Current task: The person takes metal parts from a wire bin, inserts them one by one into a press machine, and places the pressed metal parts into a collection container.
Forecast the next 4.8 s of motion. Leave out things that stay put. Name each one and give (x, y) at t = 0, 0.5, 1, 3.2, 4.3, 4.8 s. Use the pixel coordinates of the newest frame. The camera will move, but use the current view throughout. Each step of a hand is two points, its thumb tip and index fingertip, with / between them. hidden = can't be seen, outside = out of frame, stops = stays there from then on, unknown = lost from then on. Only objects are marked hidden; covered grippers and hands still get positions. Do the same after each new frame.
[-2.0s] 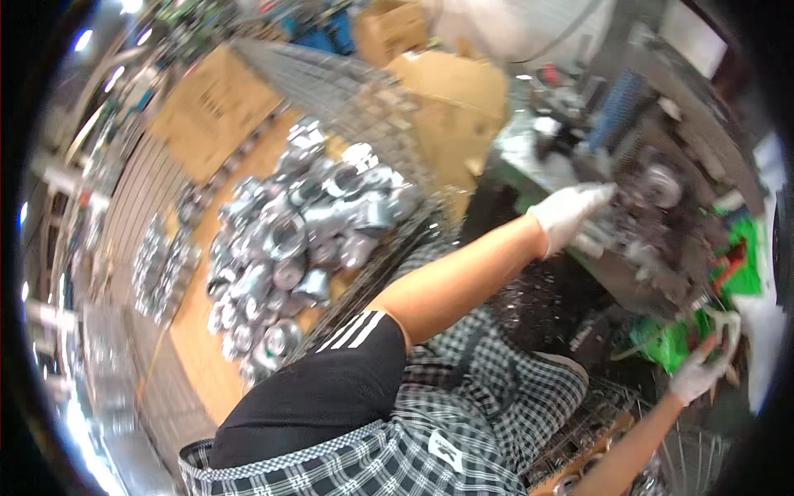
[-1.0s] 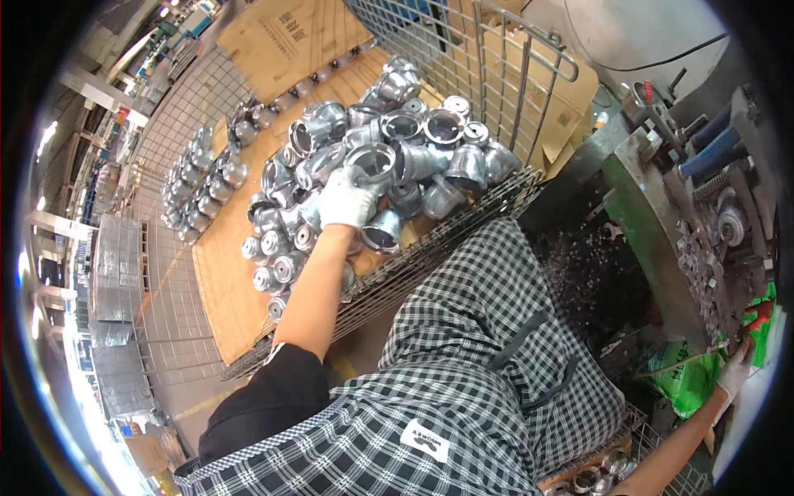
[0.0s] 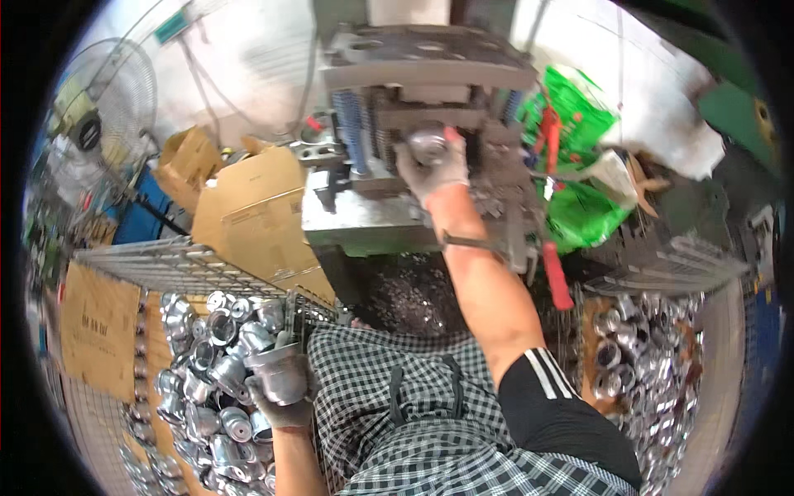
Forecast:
silver metal cup part: (428, 146) (586, 407) hidden hidden hidden hidden
silver metal cup part: (279, 372) (303, 280) (361, 222) (463, 102) (432, 148) (619, 427)
silver metal cup part: hidden hidden hidden (223, 450) (287, 379) (315, 289)
left hand: (240, 378)/(278, 342) (289, 300)/(318, 271) (333, 229)/(371, 225) (226, 460)/(235, 455) (256, 388)/(280, 349) (308, 296)/(341, 282)
right hand: (450, 130)/(420, 135) (578, 410)/(573, 407) (633, 373)/(640, 370) (578, 131)/(571, 128) (454, 132)/(428, 132) (617, 430)/(615, 432)

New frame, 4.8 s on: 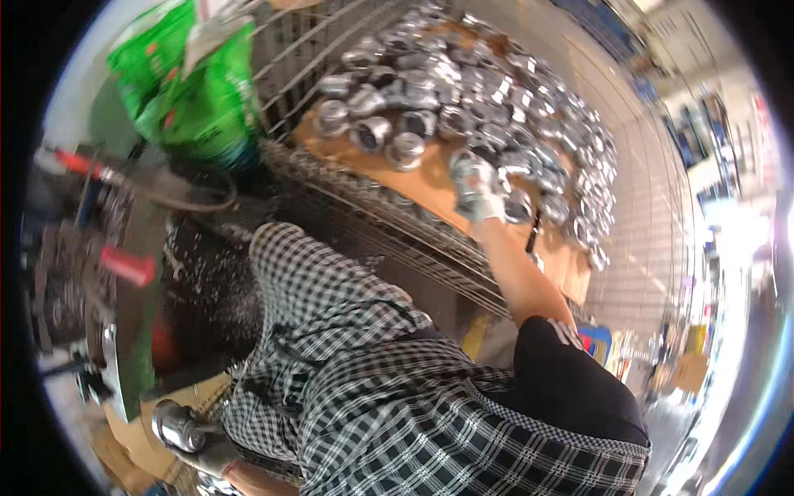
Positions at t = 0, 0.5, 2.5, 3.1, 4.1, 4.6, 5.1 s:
silver metal cup part: (177, 427) (132, 351) (81, 265) (86, 269) hidden hidden hidden
silver metal cup part: hidden hidden outside (247, 472) (114, 338) (92, 269) (78, 225)
red-handled press lever: (128, 265) (128, 265) (157, 178) (112, 302) (112, 302) (113, 282) (119, 122)
left hand: (172, 447)/(165, 412) (122, 387)/(122, 365) outside outside/(216, 481) (102, 363)/(96, 358) (55, 310)/(61, 302) (223, 471)/(223, 475)
right hand: (474, 172)/(478, 172) (500, 137)/(504, 130) (153, 154)/(168, 136) (60, 282)/(66, 297) (428, 102)/(430, 90) (124, 277)/(98, 245) (117, 116)/(120, 110)

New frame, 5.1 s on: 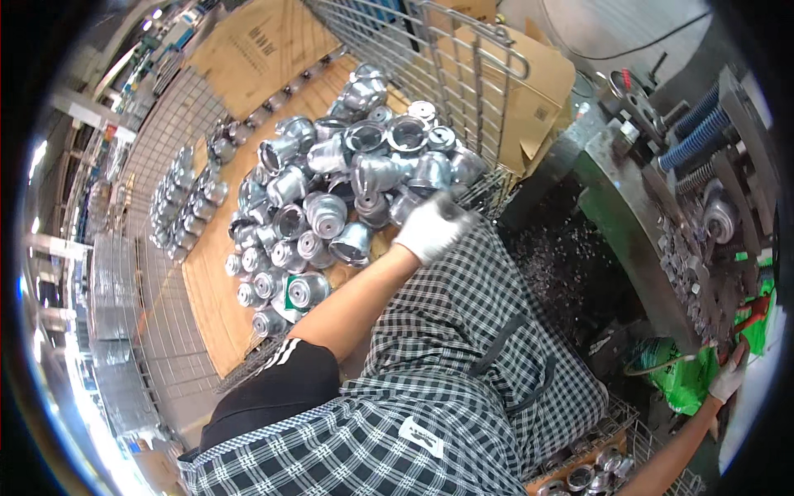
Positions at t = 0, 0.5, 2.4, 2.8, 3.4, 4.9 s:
silver metal cup part: (373, 176) (372, 167) (648, 229) (714, 239) (727, 221) (727, 221)
red-handled press lever: (737, 355) (734, 348) (684, 408) (684, 408) (715, 395) (681, 409)
left hand: (474, 217)/(459, 191) (382, 172)/(370, 167) (614, 236)/(625, 229) (702, 239)/(692, 212) (668, 225)/(656, 225) (439, 157)/(483, 162)
right hand: (741, 350)/(743, 338) (740, 342)/(741, 335) outside outside (725, 388)/(735, 379) (696, 430)/(684, 388)

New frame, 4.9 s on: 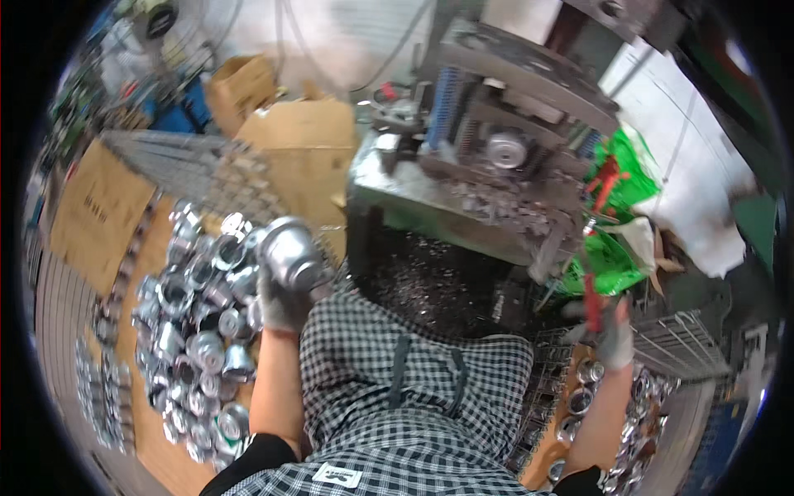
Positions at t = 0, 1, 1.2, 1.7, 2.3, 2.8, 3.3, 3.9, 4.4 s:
silver metal cup part: (505, 149) (577, 398) outside hidden hidden hidden hidden hidden hidden
silver metal cup part: (293, 253) (361, 263) (420, 238) (463, 209) (523, 153) (523, 147) stops
silver metal cup part: hidden hidden hidden hidden hidden hidden (261, 304) (267, 295) (313, 257)
red-handled press lever: (592, 303) (592, 303) (592, 303) (592, 303) (603, 295) (633, 241) (624, 218) (622, 215) (589, 304)
left hand: (257, 261)/(294, 244) (333, 255)/(370, 233) (405, 240)/(422, 225) (451, 220)/(456, 217) (525, 144)/(515, 149) (429, 209)/(439, 216) (271, 297)/(250, 287) (272, 307)/(255, 293) (274, 255)/(311, 239)
right hand: (629, 301)/(591, 285) (564, 399)/(562, 392) outside (621, 477)/(622, 473) (588, 290)/(620, 269) (630, 234)/(638, 221) (625, 213)/(625, 205) (624, 207)/(622, 198) (612, 305)/(587, 293)

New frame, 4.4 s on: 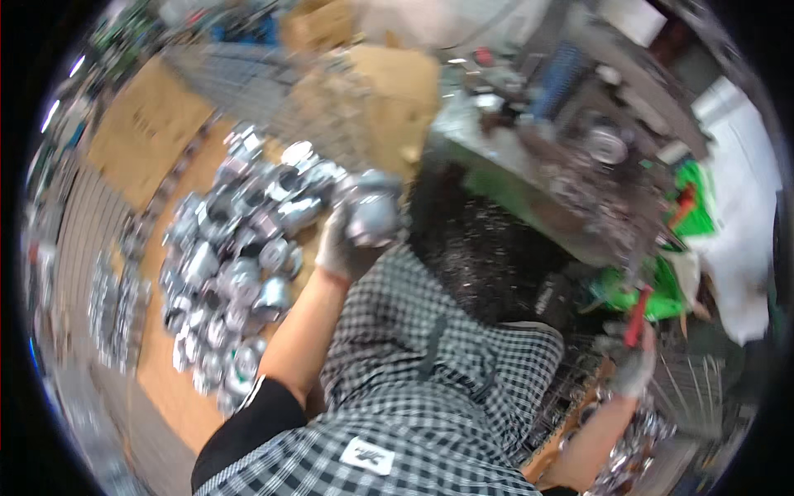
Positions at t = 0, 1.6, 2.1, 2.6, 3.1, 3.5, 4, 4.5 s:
silver metal cup part: (372, 210) (546, 247) (612, 158) (616, 149) (594, 147) stops
silver metal cup part: hidden hidden hidden hidden hidden (178, 237) (176, 240) (196, 219)
red-handled press lever: (636, 319) (636, 319) (636, 319) (644, 307) (685, 263) (684, 248) (675, 238) (635, 320)
left hand: (331, 201)/(372, 191) (510, 244)/(511, 243) (580, 139)/(597, 162) (597, 130)/(592, 135) (471, 209)/(478, 218) (265, 234)/(246, 227) (186, 232)/(194, 230) (196, 247)/(195, 234)
right hand: (652, 323)/(630, 306) outside (636, 338)/(673, 313) (617, 308)/(653, 285) (686, 260)/(690, 246) (683, 233)/(680, 225) (677, 230)/(678, 220) (658, 321)/(651, 300)

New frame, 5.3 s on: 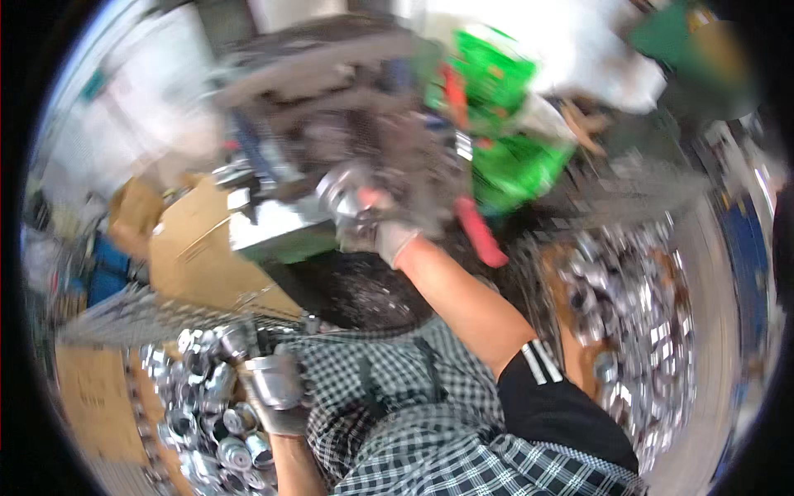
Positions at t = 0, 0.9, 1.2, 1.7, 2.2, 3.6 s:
silver metal cup part: (274, 379) (303, 235) (301, 175) (291, 151) (291, 151) (307, 138)
red-handled press lever: (479, 232) (479, 232) (479, 232) (506, 179) (490, 102) (486, 233)
left hand: (237, 379)/(274, 352) (299, 269)/(308, 263) (302, 178)/(307, 172) (282, 201)/(302, 198) (219, 398)/(203, 395) (225, 392)/(249, 357)
right hand: (359, 192)/(346, 197) (661, 347)/(656, 340) (583, 231)/(597, 195) (490, 162)/(495, 143) (481, 100)/(478, 92) (340, 118)/(308, 129)

